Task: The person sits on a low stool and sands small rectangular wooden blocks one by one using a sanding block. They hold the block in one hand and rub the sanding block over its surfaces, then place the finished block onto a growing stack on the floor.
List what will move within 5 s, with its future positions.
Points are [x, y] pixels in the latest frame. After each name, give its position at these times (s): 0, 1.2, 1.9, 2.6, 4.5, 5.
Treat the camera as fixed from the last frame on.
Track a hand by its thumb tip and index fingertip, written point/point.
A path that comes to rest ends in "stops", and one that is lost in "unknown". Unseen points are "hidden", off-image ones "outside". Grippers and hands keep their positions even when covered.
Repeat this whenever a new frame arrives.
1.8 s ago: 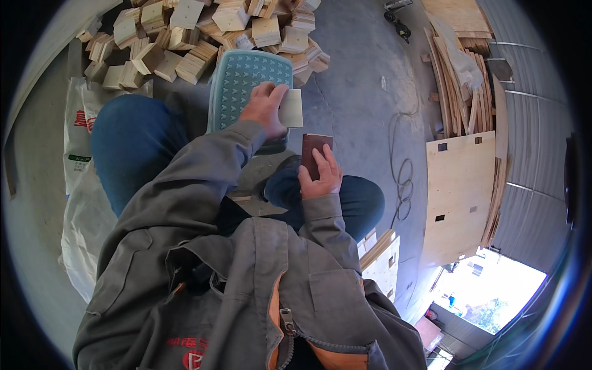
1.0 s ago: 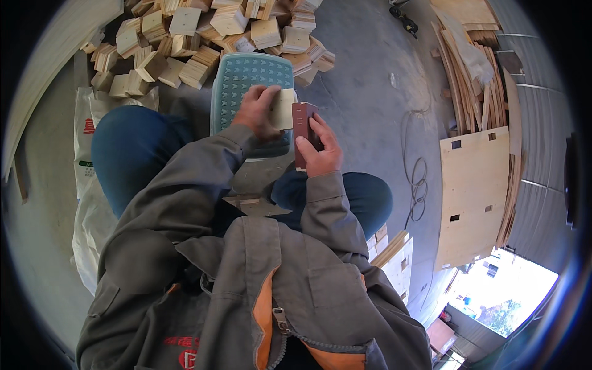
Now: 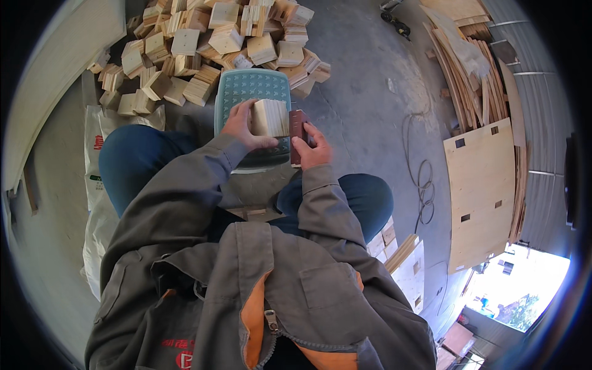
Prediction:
layered wooden block: [270, 118] [267, 117] [275, 116] [277, 117] [278, 118] [280, 103]
reddish-brown sanding block: [298, 137] [306, 141] [299, 108] [305, 138] [310, 112] [340, 150]
left hand: [267, 137]/[253, 101] [268, 138]/[245, 96] [273, 138]/[260, 102] [275, 137]/[261, 102] [275, 138]/[263, 102] [291, 118]/[274, 88]
right hand: [293, 139]/[302, 125] [295, 151]/[310, 130] [298, 104]/[300, 94] [305, 138]/[308, 124] [304, 128]/[305, 107] [330, 158]/[341, 142]

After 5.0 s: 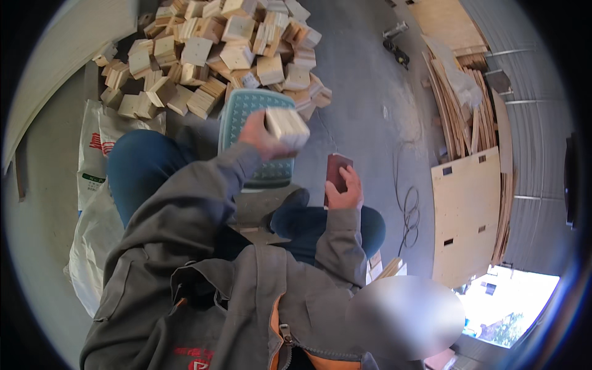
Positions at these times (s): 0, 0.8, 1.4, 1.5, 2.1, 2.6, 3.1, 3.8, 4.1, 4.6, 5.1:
layered wooden block: [288, 129] [275, 146] [282, 147] [282, 147] [276, 147] [279, 147] [273, 147] [285, 142] [274, 146] [284, 141] [270, 142]
reddish-brown sanding block: [339, 178] [296, 133] [326, 134] [319, 128] [295, 151] [303, 136] [292, 132] [285, 171] [289, 115] [286, 171] [291, 157]
left hand: [297, 145]/[282, 112] [275, 169]/[269, 128] [277, 169]/[270, 129] [275, 169]/[269, 128] [280, 165]/[271, 127] [280, 164]/[272, 129] [278, 164]/[271, 128] [280, 162]/[271, 126] [279, 166]/[271, 127] [283, 164]/[271, 127] [275, 165]/[269, 130]
right hand: [328, 184]/[340, 170] [294, 152]/[296, 133] [313, 149]/[321, 131] [310, 145]/[317, 125] [289, 168]/[295, 146] [291, 152]/[299, 131] [283, 147]/[289, 127] [279, 189]/[282, 167] [283, 132]/[289, 112] [280, 193]/[283, 169] [289, 181]/[302, 161]

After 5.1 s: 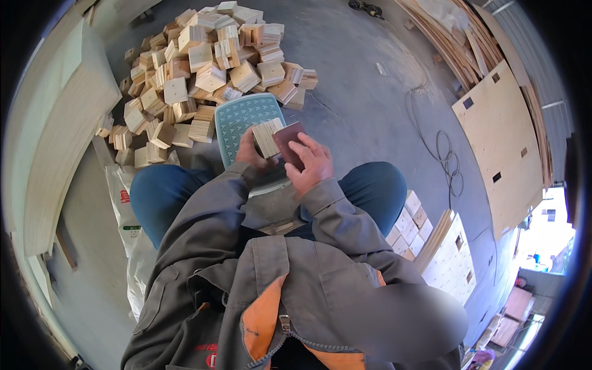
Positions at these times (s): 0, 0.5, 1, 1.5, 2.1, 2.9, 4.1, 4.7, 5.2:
layered wooden block: [266, 139] [211, 130] [209, 145] [277, 179] [365, 149] [357, 258] [364, 248] stops
reddish-brown sanding block: [292, 145] [277, 141] [265, 146] [275, 156] stops
left hand: [278, 158]/[261, 129] [220, 138]/[209, 126] [207, 152]/[210, 147] [270, 175]/[279, 155] [250, 149]/[259, 150] [250, 155]/[257, 150] [244, 157]/[248, 154] [249, 162]/[251, 157] [255, 164]/[256, 158]
right hand: [289, 167]/[291, 144] [277, 158]/[284, 137] [263, 166]/[276, 126] [301, 225]/[313, 151] [365, 184]/[380, 139] [363, 259]/[346, 260] [362, 250]/[356, 259] [358, 245]/[378, 247] [361, 247]/[378, 247]

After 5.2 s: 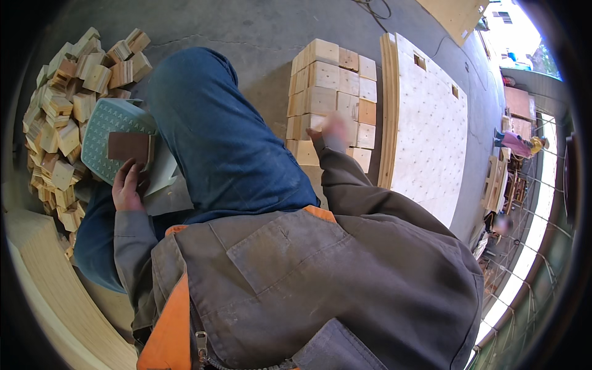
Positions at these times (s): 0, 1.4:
left hand: [132, 167]/[133, 158] [137, 154]/[133, 141]
right hand: [307, 131]/[327, 119] [303, 183]/[298, 167]

